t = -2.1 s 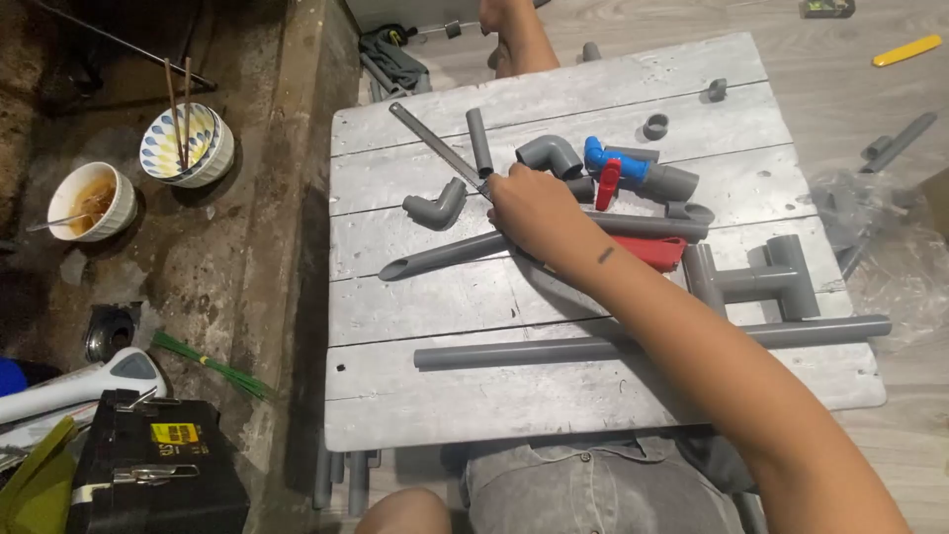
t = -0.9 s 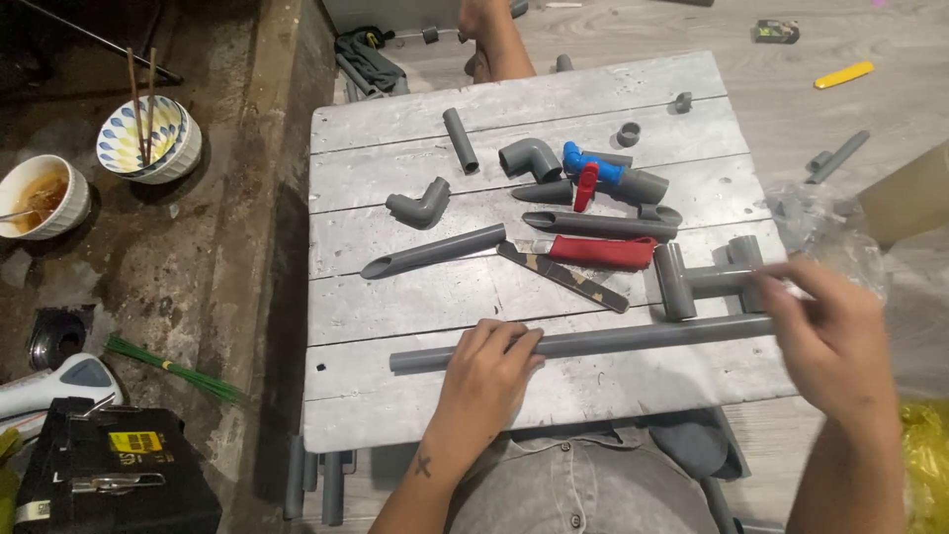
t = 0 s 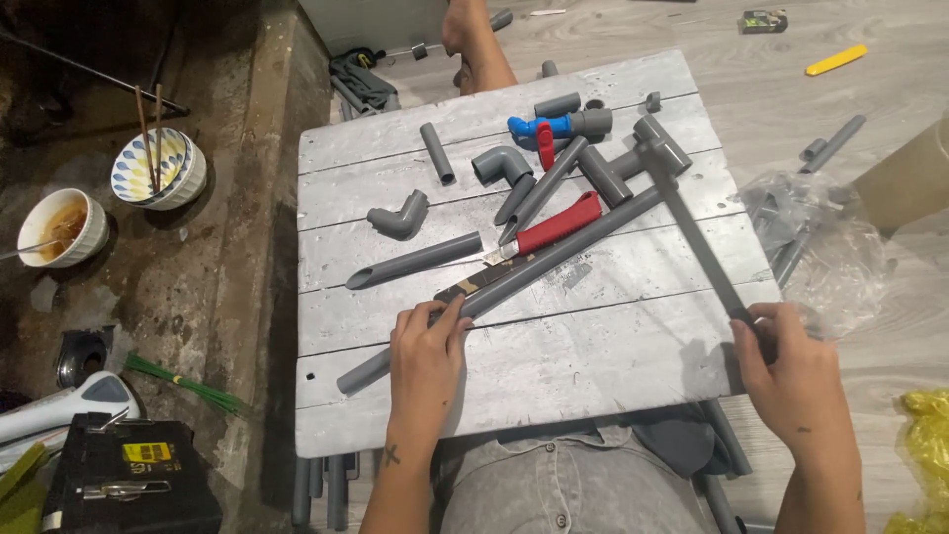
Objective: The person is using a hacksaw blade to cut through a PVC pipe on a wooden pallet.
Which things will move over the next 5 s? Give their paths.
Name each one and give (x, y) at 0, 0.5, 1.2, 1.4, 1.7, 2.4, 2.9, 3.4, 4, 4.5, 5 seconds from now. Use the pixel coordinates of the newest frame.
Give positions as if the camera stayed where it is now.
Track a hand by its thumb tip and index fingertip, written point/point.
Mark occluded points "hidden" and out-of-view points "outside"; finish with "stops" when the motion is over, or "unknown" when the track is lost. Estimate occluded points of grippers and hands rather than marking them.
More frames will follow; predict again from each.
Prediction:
hacksaw blade: (697, 240) (654, 309) (677, 297) (677, 296) (674, 292) (665, 292) (662, 290) stops
long gray PVC pipe: (512, 283) (545, 288) (589, 294) (595, 293) (610, 294) (628, 291) stops
short gray PVC tube: (558, 105) (831, 15) stops
left hand: (467, 326)/(463, 301) (500, 334)/(496, 304) (532, 342)/(533, 309) (537, 343)/(539, 307) (553, 340)/(558, 303) (561, 340)/(574, 298) stops
right hand: (738, 333)/(752, 318) (724, 383)/(732, 368) (741, 387)/(742, 380) (733, 389)/(738, 389) (725, 386)/(730, 384) (717, 380)/(729, 389) stops

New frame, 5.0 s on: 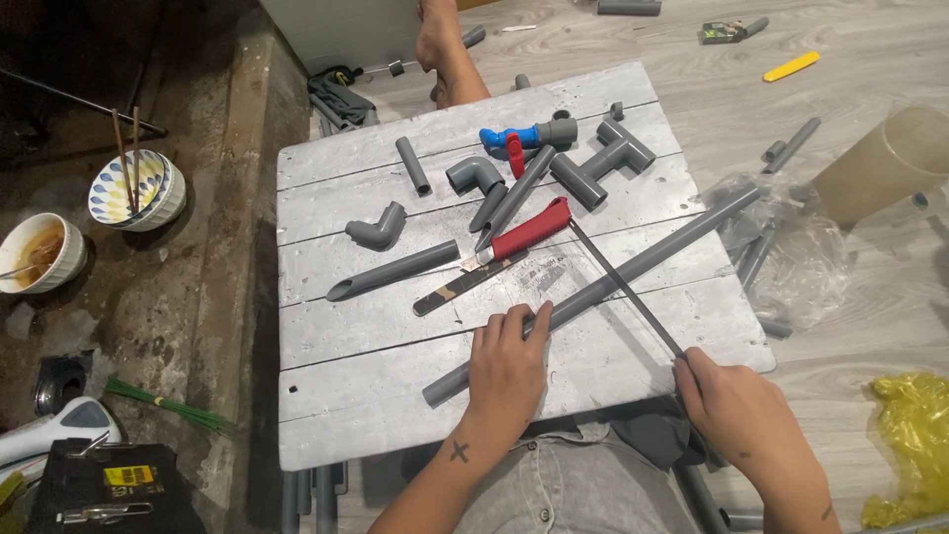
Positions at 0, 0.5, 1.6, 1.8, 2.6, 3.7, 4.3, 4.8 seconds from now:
hacksaw blade: (627, 291) (630, 294) (632, 294) (630, 295) (626, 293) (601, 295) (607, 299) (623, 310)
long gray PVC pipe: (596, 291) (597, 291) (598, 293) (596, 294) (593, 292) (602, 286) (601, 291) (609, 305)
left hand: (536, 342)/(547, 302) (531, 347)/(548, 303) (538, 341)/(549, 304) (537, 342)/(547, 304) (629, 406)/(608, 409) (571, 352)/(548, 299) (558, 346)/(557, 304) (560, 351)/(580, 310)
right hand: (683, 371)/(696, 383) (686, 375)/(700, 387) (687, 374)/(702, 389) (685, 376)/(700, 389) (673, 378)/(687, 385) (633, 381)/(645, 397) (645, 382)/(661, 395) (672, 399)/(689, 412)

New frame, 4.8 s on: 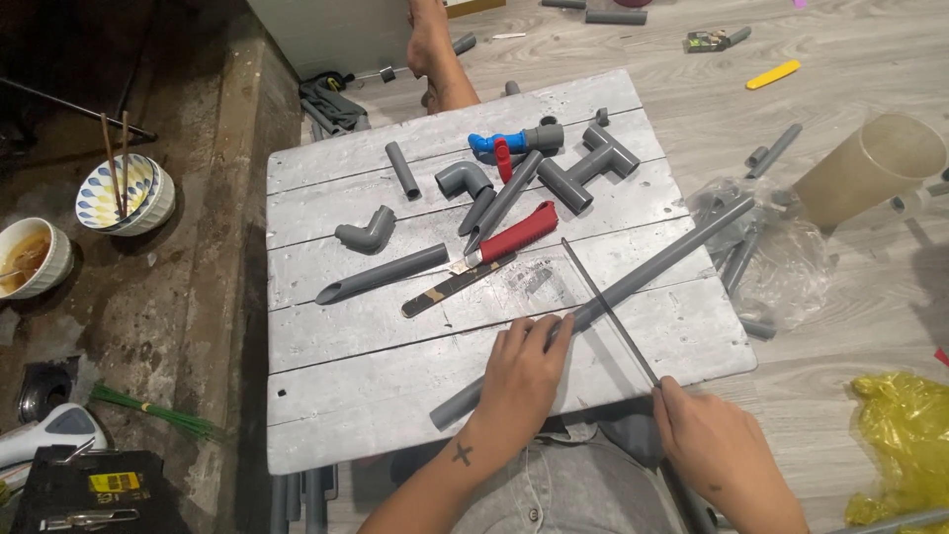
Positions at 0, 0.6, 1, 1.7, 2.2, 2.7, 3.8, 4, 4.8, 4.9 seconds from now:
left hand: (549, 354)/(568, 313) (567, 343)/(571, 315) (568, 342)/(571, 312) (568, 340)/(571, 313) (565, 341)/(572, 313) stops
right hand: (660, 400)/(677, 413) (668, 403)/(684, 418) (668, 399)/(684, 407) (677, 408)/(688, 408) (673, 406)/(687, 414) (675, 405)/(686, 410) (675, 401)/(692, 413) (674, 398)/(694, 409) (670, 390)/(693, 405) (670, 384)/(690, 398)

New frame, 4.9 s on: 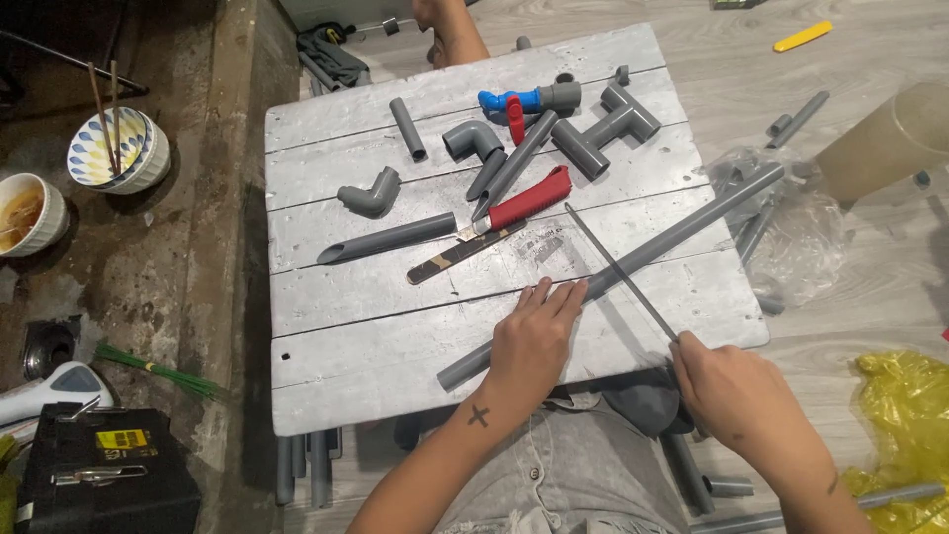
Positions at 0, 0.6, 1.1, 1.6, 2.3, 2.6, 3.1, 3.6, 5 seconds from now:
hacksaw blade: (623, 274) (633, 285) (634, 286) (623, 273) (625, 265) (623, 265) (622, 267) (624, 263) (517, 265)
long gray PVC pipe: (614, 273) (613, 273) (613, 272) (615, 273) (623, 267) (623, 267) (623, 267) (623, 267) (523, 263)
red utility knife: (522, 202) (522, 202) (522, 202) (522, 202) (522, 202) (522, 202) (522, 202) (539, 165) (504, 172)
gray PVC pipe with two beveled ends: (516, 163) (516, 163) (516, 163) (516, 163) (516, 163) (516, 163) (516, 163) (537, 137) (511, 147)
large gray PVC elbow: (473, 138) (473, 138) (473, 138) (473, 138) (473, 138) (473, 138) (473, 138) (474, 114) (471, 112)
left hand: (568, 317)/(579, 283) (571, 314)/(578, 284) (572, 314)/(578, 282) (573, 315)/(579, 284) (471, 462)/(486, 462) (497, 446)/(519, 450) (534, 230)/(536, 187) (531, 184)/(541, 142) (458, 320)/(461, 293)
right hand: (680, 361)/(700, 374) (690, 372)/(711, 381) (694, 369)/(713, 380) (681, 354)/(701, 366) (683, 350)/(704, 358) (682, 351)/(703, 359) (679, 346)/(699, 357) (679, 340)/(697, 355) (576, 327)/(591, 344)

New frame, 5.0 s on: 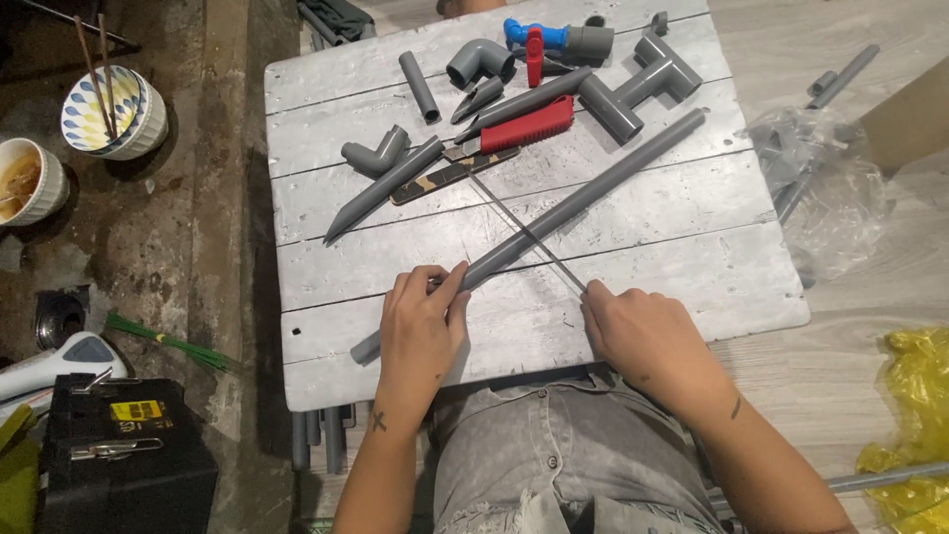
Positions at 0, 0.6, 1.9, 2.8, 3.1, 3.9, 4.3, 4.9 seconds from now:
hacksaw blade: (528, 234) (518, 228) (516, 229) (533, 241) (522, 235) (499, 212) (530, 245) (492, 207)
left hand: (465, 294)/(467, 265) (496, 272)/(495, 238) (493, 283)/(499, 242) (494, 280)/(505, 243) (492, 279)/(503, 242) (493, 276)/(502, 240) (490, 278)/(498, 244) (488, 287)/(497, 246)
right hand: (590, 301)/(606, 320) (584, 306)/(600, 325) (582, 311)/(604, 316) (598, 314)/(614, 333) (583, 307)/(598, 322) (560, 285)/(574, 295) (587, 326)/(607, 332) (551, 284)/(572, 286)

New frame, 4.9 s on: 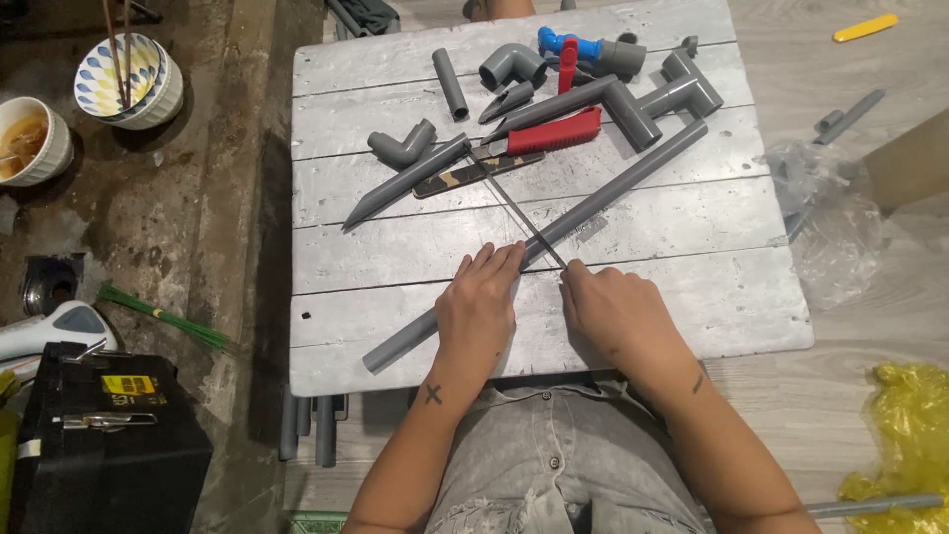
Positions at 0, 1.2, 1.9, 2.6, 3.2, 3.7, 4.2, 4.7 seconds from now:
hacksaw blade: (517, 208) (575, 280) (557, 250) (532, 226) (521, 214) (592, 289) (529, 213) (538, 212)
right hand: (568, 288)/(588, 292) (633, 370)/(648, 378) (613, 335)/(629, 341) (586, 309)/(607, 314) (576, 292)/(592, 306) (657, 372)/(676, 390) (587, 289)/(599, 307) (592, 288)/(604, 307)

